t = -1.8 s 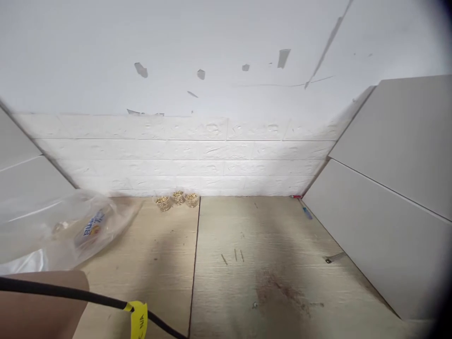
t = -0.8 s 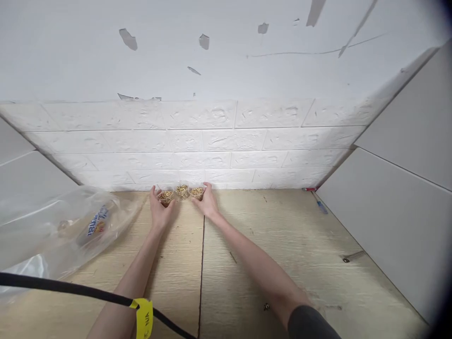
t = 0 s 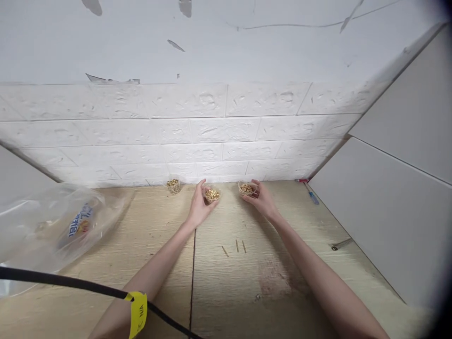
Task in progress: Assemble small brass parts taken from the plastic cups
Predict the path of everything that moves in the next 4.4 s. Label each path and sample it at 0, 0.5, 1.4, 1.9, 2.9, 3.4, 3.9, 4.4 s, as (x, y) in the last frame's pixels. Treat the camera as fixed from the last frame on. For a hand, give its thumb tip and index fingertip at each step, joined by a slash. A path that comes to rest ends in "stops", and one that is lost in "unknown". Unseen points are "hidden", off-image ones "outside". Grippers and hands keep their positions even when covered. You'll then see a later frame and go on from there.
clear plastic cup of brass parts: (212, 195) (228, 194) stops
clear plastic cup of brass parts: (173, 186) (175, 186) (204, 191) (206, 193) stops
large clear plastic bag with printed logo: (55, 229) (55, 229) (55, 229) (55, 229) (55, 229) (55, 229) (28, 248) (95, 251)
thin brass rod: (225, 251) (225, 251) hidden hidden (257, 238) (237, 234) stops
thin brass rod: (237, 246) hidden hidden (251, 224) (271, 218) hidden hidden hidden
left hand: (217, 202)/(205, 180) (182, 193)/(174, 177) (208, 196)/(210, 195) (210, 201)/(208, 189) (259, 248)/(264, 245) unknown
right hand: (243, 195)/(251, 180) (230, 252)/(226, 240) (237, 235)/(234, 238) (257, 230)/(250, 227) (277, 222)/(270, 221) (270, 224)/(268, 228) (274, 224)/(270, 226) (269, 221)/(268, 225)

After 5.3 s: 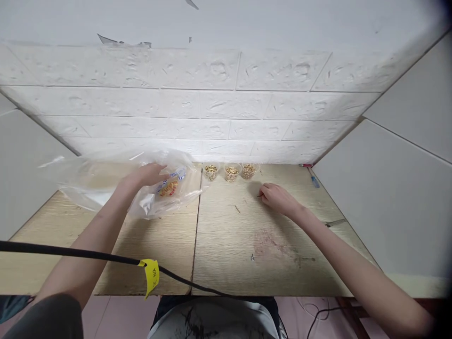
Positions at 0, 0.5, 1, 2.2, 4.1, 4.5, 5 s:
large clear plastic bag with printed logo: (131, 189) (135, 187) (119, 175) (117, 178) hidden (135, 187) (135, 187)
right hand: (265, 195)/(262, 198) (262, 192)/(260, 195) (261, 192)/(258, 194) (257, 192)/(254, 192) (262, 170)/(258, 166) (254, 179)/(252, 172) (253, 172)/(253, 175)

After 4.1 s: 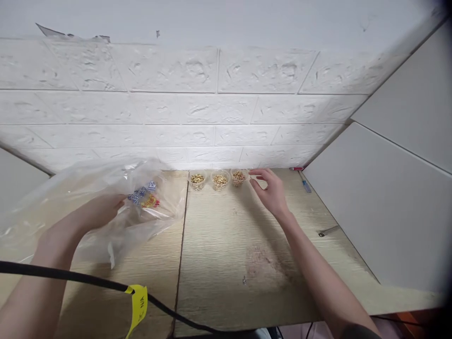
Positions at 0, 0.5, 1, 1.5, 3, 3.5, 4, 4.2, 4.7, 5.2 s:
small brass pin: hidden hidden hidden hidden (209, 202) (216, 207) stops
right hand: (251, 180)/(246, 176) (243, 189)/(241, 181) (241, 181)/(242, 184) (243, 182)/(239, 188) (218, 205)/(217, 202) (221, 207)/(218, 201) (224, 205)/(222, 203) (222, 208)/(220, 205) stops

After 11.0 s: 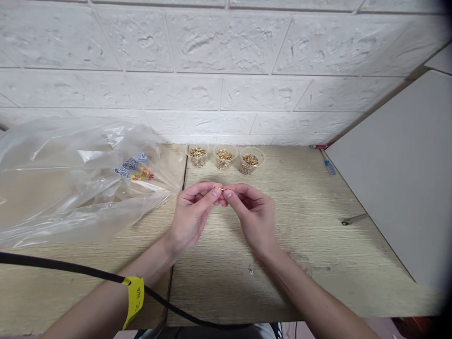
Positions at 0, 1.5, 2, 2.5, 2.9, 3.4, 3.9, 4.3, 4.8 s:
left hand: (224, 190)/(222, 188) (223, 190)/(223, 190) (224, 191)/(226, 193) (221, 193)/(226, 197) (222, 193)/(225, 198) (221, 195)/(225, 199) (219, 191)/(220, 193) (214, 185)/(212, 195) (221, 191)/(219, 192)
right hand: (224, 192)/(221, 192) (228, 185)/(227, 187) (224, 190)/(223, 190) (226, 192)/(222, 193) (226, 193)/(222, 192) (225, 193)/(220, 194) (224, 186)/(220, 190) (227, 183)/(230, 199) (224, 192)/(225, 192)

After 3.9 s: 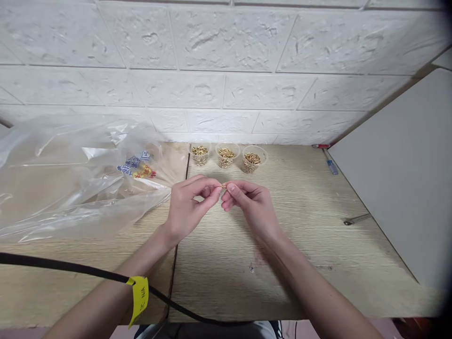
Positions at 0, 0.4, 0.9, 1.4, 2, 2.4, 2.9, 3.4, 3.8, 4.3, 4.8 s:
small brass sleeve: (225, 186) (229, 187) (226, 188) (225, 188) (225, 189) (230, 184) (224, 187) (221, 189) stops
left hand: (221, 188)/(222, 191) (217, 183)/(214, 193) (224, 189)/(221, 190) (219, 190)/(222, 195) (222, 191)/(223, 197) (216, 182)/(212, 196) (221, 189)/(219, 191) (220, 191)/(218, 189) (217, 190)/(217, 190) (218, 190)/(214, 201) (221, 194)/(220, 190)
right hand: (227, 183)/(222, 187) (229, 181)/(232, 197) (227, 190)/(228, 189) (230, 188)/(223, 194) (226, 189)/(221, 195) (231, 178)/(228, 190) (224, 187)/(222, 188) (221, 189)/(220, 191) (216, 193)/(218, 194) (218, 193)/(218, 198) (219, 191)/(219, 196)

